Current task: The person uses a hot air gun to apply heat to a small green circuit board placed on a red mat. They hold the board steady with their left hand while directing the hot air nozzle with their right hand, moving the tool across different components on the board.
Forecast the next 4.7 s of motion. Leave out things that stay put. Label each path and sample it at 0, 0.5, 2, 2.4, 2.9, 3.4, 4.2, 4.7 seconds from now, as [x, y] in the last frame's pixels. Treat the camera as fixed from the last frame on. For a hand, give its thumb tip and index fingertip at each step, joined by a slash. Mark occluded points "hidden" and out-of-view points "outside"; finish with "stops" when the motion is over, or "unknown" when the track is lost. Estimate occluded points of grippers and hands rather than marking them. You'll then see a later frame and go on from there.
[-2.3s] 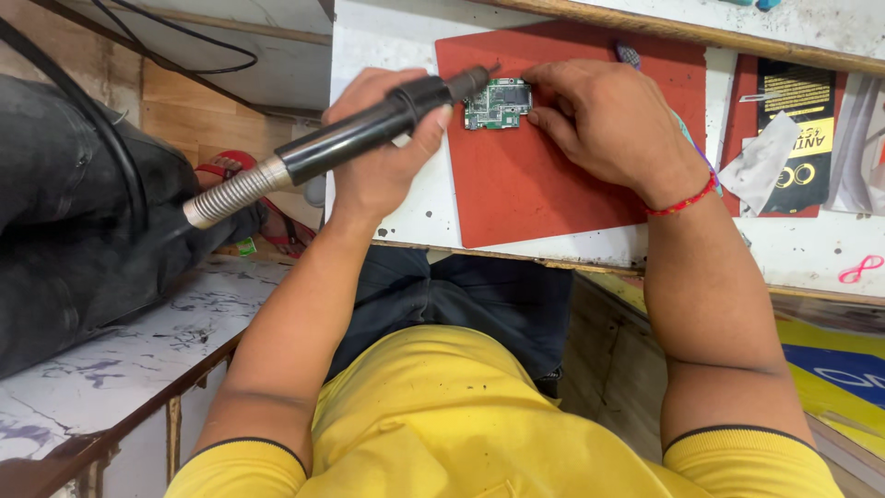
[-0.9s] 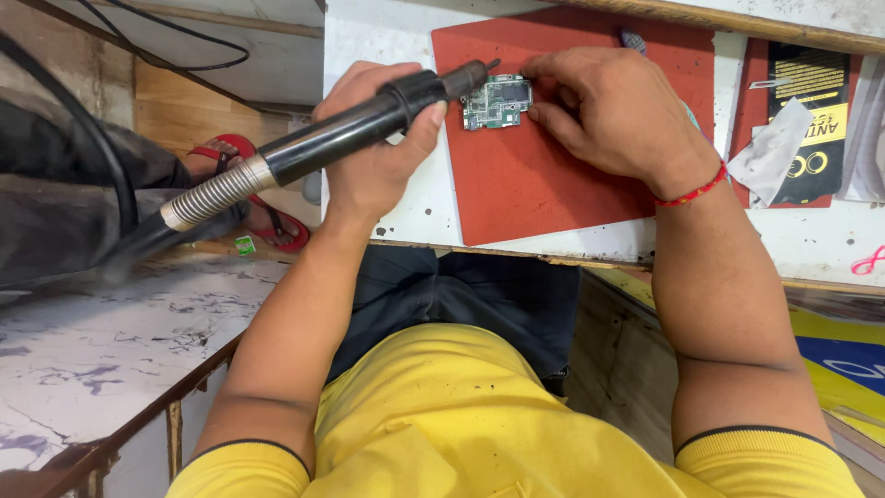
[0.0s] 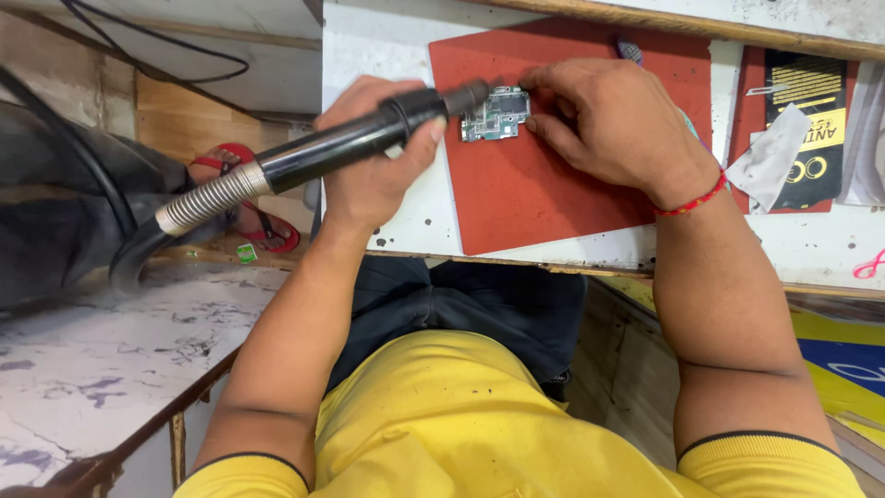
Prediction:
black hot air gun: [326, 149] [337, 159] [350, 156] [352, 168] [341, 161] [401, 122] [325, 169] [314, 168]
left hand: [440, 124]/[424, 93] [454, 145]/[441, 109] [450, 136]/[432, 100] [455, 143]/[439, 110] [449, 144]/[431, 112] [517, 147]/[507, 107] [437, 146]/[419, 111] [424, 142]/[408, 102]
right hand: [533, 124]/[527, 84] [531, 123]/[525, 83] [533, 126]/[524, 82] [532, 125]/[525, 85] [462, 420]/[419, 395] outside [523, 132]/[505, 94] [522, 126]/[518, 95]

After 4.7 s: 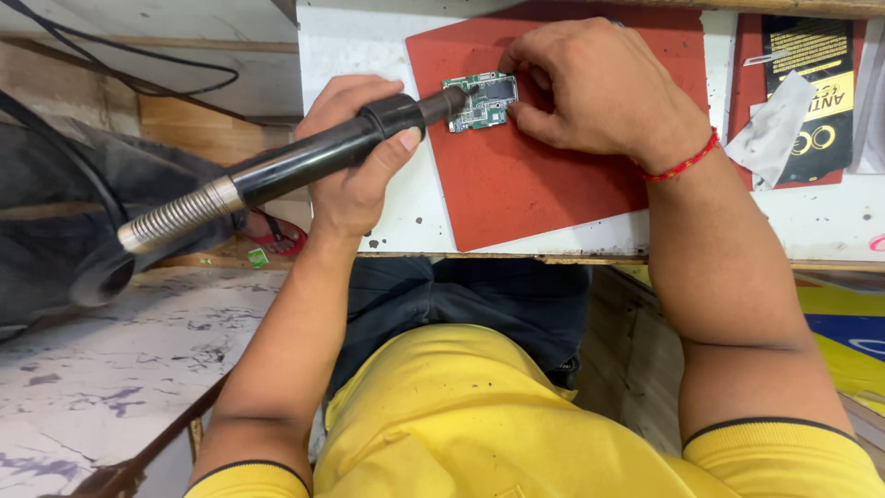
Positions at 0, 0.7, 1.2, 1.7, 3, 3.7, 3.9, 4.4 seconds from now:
black hot air gun: [304, 162] [257, 49] [274, 56] [264, 69] [292, 125] [284, 124] [282, 110] [294, 118]
left hand: [415, 128]/[397, 88] [374, 24]/[378, 31] [408, 51]/[414, 57] [363, 45]/[388, 48] [402, 92]/[405, 78] [409, 102]/[412, 77] [403, 80]/[409, 61] [404, 81]/[409, 64]
right hand: [520, 105]/[514, 73] [523, 108]/[514, 66] [522, 108]/[517, 64] [526, 110]/[520, 69] [519, 113]/[519, 73] [521, 101]/[518, 62] [521, 97]/[516, 57] [522, 99]/[512, 54]

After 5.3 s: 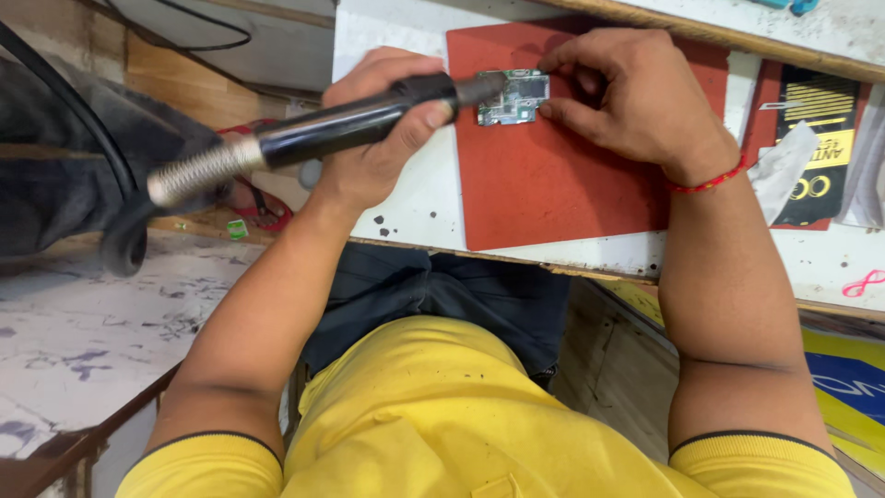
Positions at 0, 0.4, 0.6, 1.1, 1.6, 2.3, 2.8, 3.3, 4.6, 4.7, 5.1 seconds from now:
black hot air gun: [332, 130] [343, 122] [351, 138] [339, 131] [335, 120] [343, 116] [343, 121] [350, 134] [350, 128] [342, 127] [346, 133]
left hand: [444, 112]/[436, 68] [450, 100]/[434, 56] [462, 122]/[451, 79] [459, 119]/[446, 70] [458, 114]/[441, 73] [454, 105]/[438, 70] [454, 116]/[441, 80] [457, 111]/[442, 84] [464, 128]/[447, 95] [456, 108]/[439, 79] [461, 121]/[447, 90]

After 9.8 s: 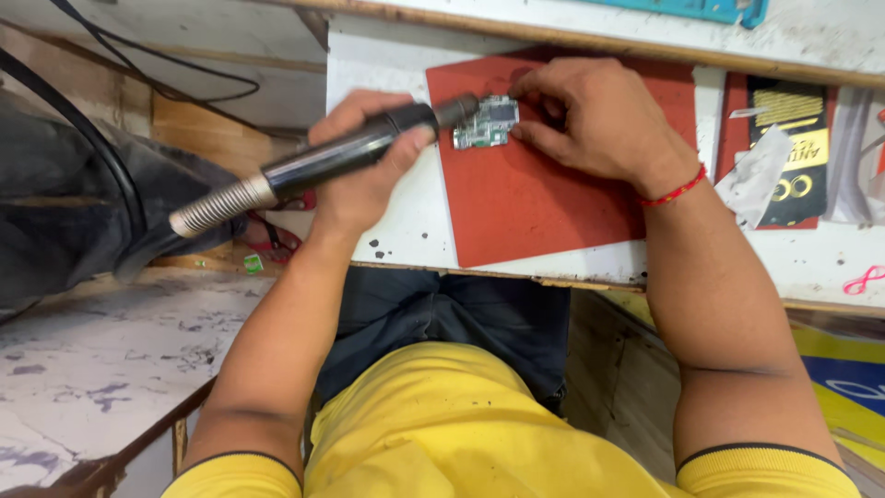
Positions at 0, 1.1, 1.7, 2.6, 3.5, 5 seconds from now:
black hot air gun: [329, 160] [342, 178] [325, 158] [321, 158] [322, 158] [328, 163]

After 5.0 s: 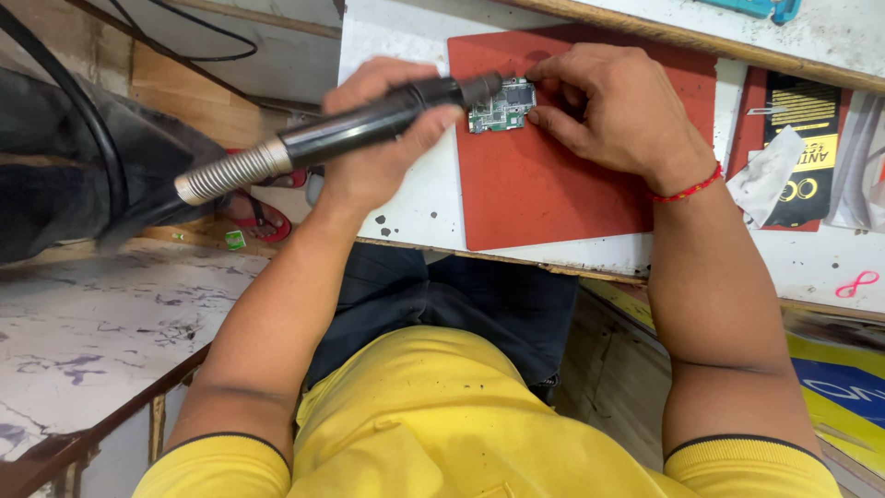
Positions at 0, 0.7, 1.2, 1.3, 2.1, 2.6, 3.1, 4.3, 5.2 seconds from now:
black hot air gun: [343, 134] [341, 127] [333, 119] [341, 133] [332, 126] [357, 125] [354, 128] [305, 140] [333, 150]
red cable with white plug: hidden [830, 233] [830, 233] [830, 233] [809, 251] hidden hidden hidden hidden
left hand: [455, 120]/[436, 85] [455, 119]/[435, 84] [448, 115]/[437, 84] [451, 123]/[440, 89] [441, 110]/[428, 80] [457, 114]/[440, 81] [456, 121]/[445, 94] [423, 110]/[411, 88] [442, 119]/[422, 93]
right hand: [537, 116]/[534, 77] [541, 111]/[544, 77] [545, 108]/[546, 71] [545, 109]/[546, 72] [820, 167]/[882, 132] [814, 198]/[837, 191] [764, 190]/[788, 185] [546, 85]/[536, 73] [530, 107]/[530, 71]

